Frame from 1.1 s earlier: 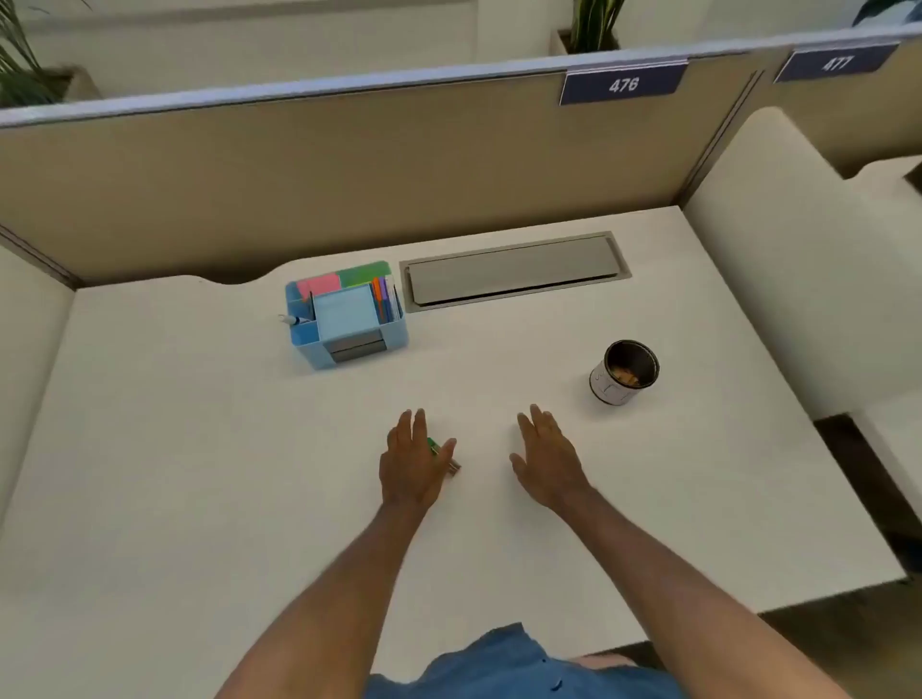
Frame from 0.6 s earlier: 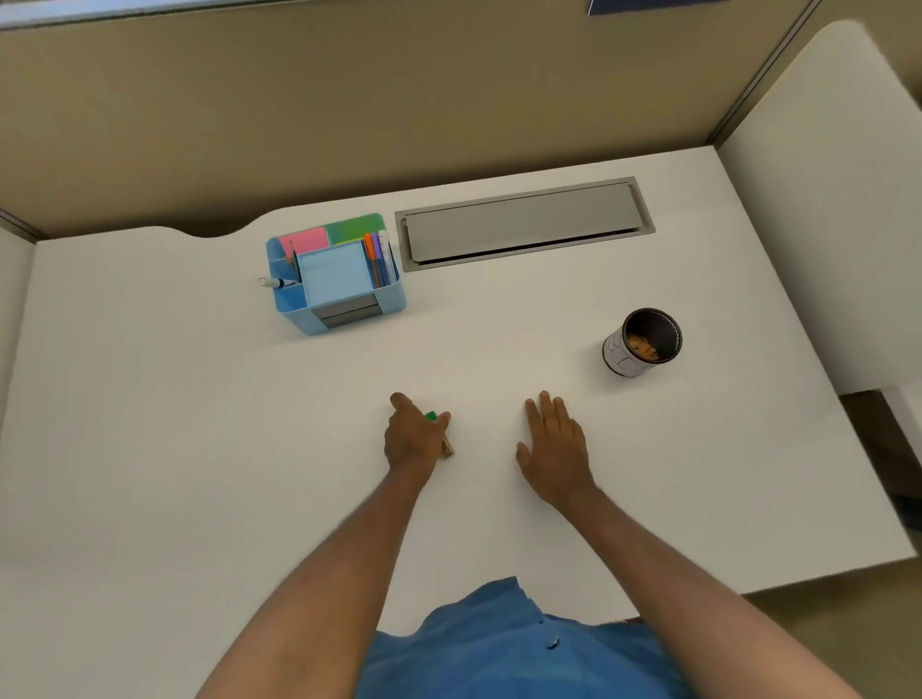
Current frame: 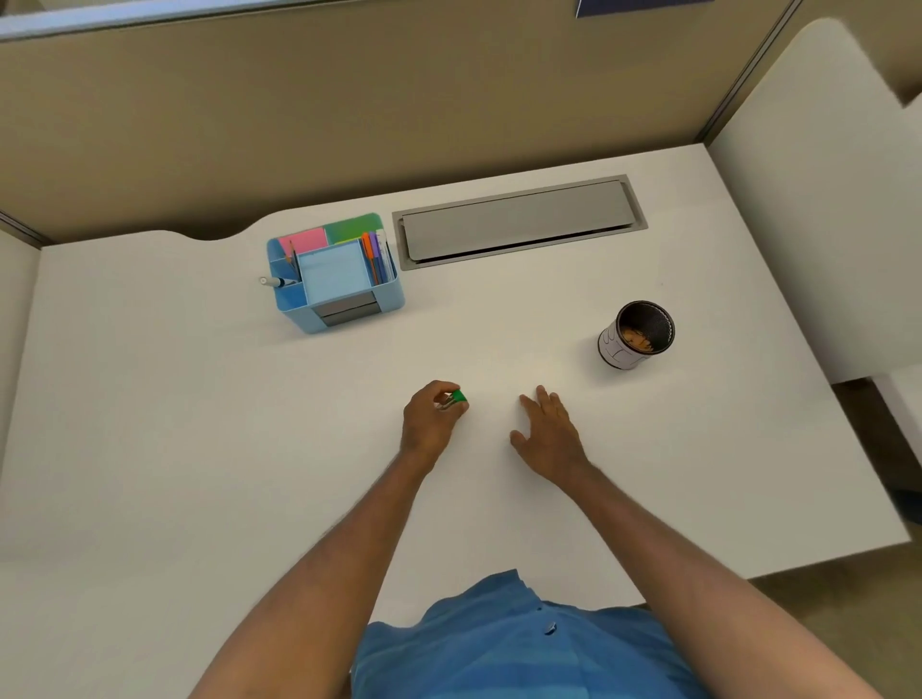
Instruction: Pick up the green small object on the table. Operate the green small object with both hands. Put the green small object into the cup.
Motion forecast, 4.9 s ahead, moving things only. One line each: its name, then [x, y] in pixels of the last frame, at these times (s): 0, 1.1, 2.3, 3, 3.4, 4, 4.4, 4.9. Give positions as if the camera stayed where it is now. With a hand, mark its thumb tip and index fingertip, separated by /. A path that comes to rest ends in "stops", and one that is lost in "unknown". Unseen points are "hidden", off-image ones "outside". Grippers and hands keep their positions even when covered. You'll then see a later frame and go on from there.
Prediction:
small clear tube: [445, 404] [462, 410] [439, 409] [464, 406] [544, 388] [643, 354] [676, 342] [668, 338]
small green cap: [458, 396] [479, 406] [492, 396] [509, 413] [524, 414] hidden hidden hidden
left hand: [464, 406]/[460, 394] [470, 423]/[468, 408] [442, 424]/[443, 403] [472, 417]/[470, 399] [539, 391]/[540, 372] [611, 364]/[603, 340] [657, 355]/[621, 298] [658, 352]/[635, 305]
right hand: [515, 429]/[525, 395] [478, 421]/[473, 403] [483, 410]/[481, 389] [505, 423]/[506, 401] [546, 397]/[555, 375] [642, 364]/[652, 348] [677, 348]/[675, 328] [668, 347]/[663, 328]

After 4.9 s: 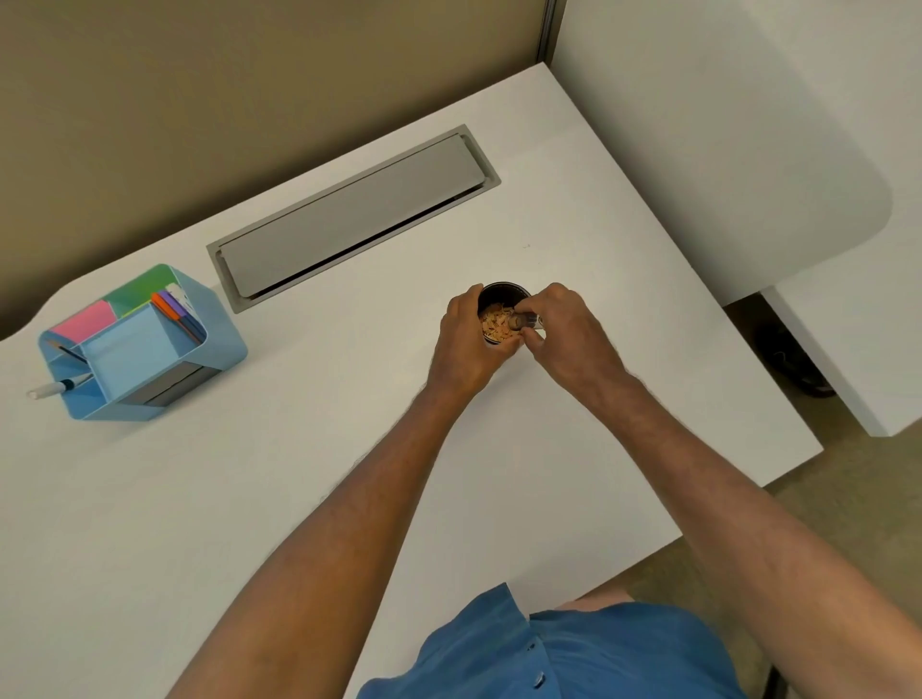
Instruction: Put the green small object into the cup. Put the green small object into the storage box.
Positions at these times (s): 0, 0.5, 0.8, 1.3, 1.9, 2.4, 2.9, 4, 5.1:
small clear tube: [529, 320] [543, 324] [540, 346] [466, 433] [361, 497] [305, 535] [267, 550] [134, 471] hidden
small green cap: hidden hidden hidden [377, 438] [327, 475] [271, 539] [235, 557] [118, 469] [81, 404]
left hand: [521, 339]/[487, 291] [465, 376]/[430, 331] [422, 442]/[398, 406] [383, 446]/[383, 426] [318, 484]/[322, 472] [259, 534]/[276, 523] [223, 555]/[239, 545] [106, 457]/[106, 449] [71, 409]/[70, 399]
right hand: [530, 331]/[520, 310] [539, 341]/[537, 317] [532, 359]/[535, 334] [459, 447]/[454, 420] [355, 515]/[345, 483] [294, 550]/[285, 523] [257, 564]/[243, 544] [139, 485]/[85, 452] [78, 411]/[77, 398]

